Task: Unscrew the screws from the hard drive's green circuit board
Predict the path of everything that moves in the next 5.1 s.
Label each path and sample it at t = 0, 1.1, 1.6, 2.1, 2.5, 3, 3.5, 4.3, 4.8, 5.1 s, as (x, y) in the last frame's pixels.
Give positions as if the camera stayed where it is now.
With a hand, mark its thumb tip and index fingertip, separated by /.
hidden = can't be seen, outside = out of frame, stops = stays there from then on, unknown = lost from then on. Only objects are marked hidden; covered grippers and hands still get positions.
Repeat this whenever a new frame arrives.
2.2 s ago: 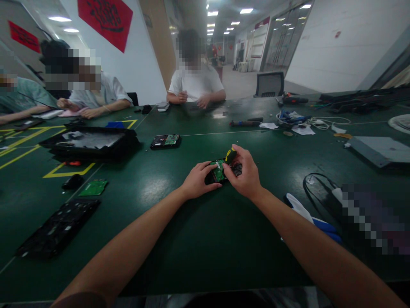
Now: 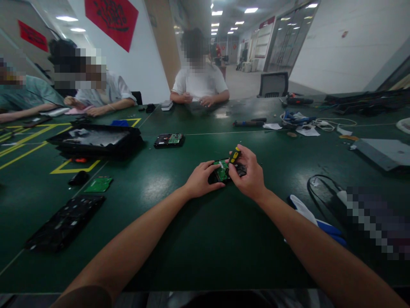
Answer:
yellow and black screwdriver: (235, 155) (235, 156) (235, 155) (235, 155) (235, 155) (235, 156) (247, 152) (344, 177) (301, 163) (268, 160)
right hand: (230, 166)/(238, 145) (231, 165)/(239, 144) (231, 166)/(239, 144) (232, 166)/(239, 143) (232, 167)/(238, 145) (231, 166)/(238, 145) (237, 163)/(252, 142) (329, 178)/(332, 174) (289, 170)/(288, 159) (264, 162)/(265, 159)

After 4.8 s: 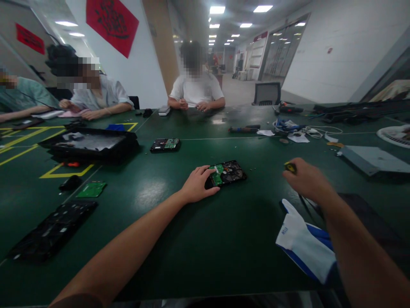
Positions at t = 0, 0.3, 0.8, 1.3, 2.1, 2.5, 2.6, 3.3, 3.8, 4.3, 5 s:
yellow and black screwdriver: (291, 168) (262, 165) (259, 164) (235, 168) (233, 172) (244, 163) (247, 163) (257, 159) (256, 158) (257, 154) (250, 154)
black hard drive with green circuit board: (226, 174) (225, 174) (225, 174) (228, 181) (228, 181) (228, 180) (229, 180) (236, 185) (237, 186) (233, 187) (233, 185)
left hand: (218, 189)/(217, 169) (218, 189)/(216, 169) (217, 189)/(216, 170) (215, 194)/(220, 174) (217, 195)/(220, 173) (219, 196)/(221, 172) (219, 195)/(220, 173) (230, 198)/(225, 172) (255, 204)/(239, 176) (237, 210)/(234, 178) (235, 206)/(232, 176)
right hand: (280, 174)/(280, 164) (258, 167)/(259, 164) (255, 163)/(257, 164) (229, 171)/(230, 170) (230, 174)/(229, 172) (240, 164)/(241, 163) (241, 163)/(241, 163) (249, 158)/(250, 149) (250, 156)/(252, 145) (252, 159)/(259, 141) (242, 162)/(254, 142)

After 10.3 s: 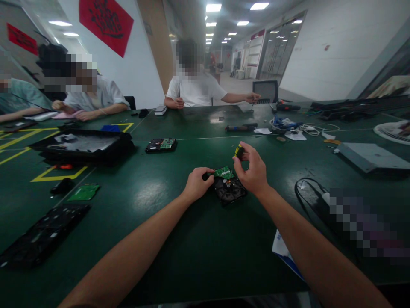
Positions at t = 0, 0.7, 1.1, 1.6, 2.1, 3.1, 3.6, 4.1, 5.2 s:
left hand: (212, 176)/(215, 172) (212, 176)/(215, 172) (212, 176)/(215, 172) (212, 176)/(215, 172) (212, 176)/(215, 173) (208, 169)/(215, 172) (207, 169)/(216, 173) (220, 183)/(218, 172) (223, 187)/(220, 173)

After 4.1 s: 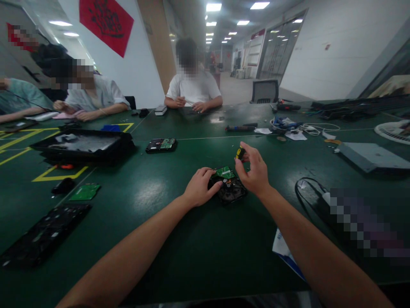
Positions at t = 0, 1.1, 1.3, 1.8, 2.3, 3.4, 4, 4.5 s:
left hand: (221, 183)/(218, 172) (223, 187)/(221, 172) (223, 187)/(220, 173) (223, 187)/(220, 172) (223, 186)/(220, 172) (224, 187)/(220, 173) (224, 201)/(219, 171) (225, 210)/(221, 171)

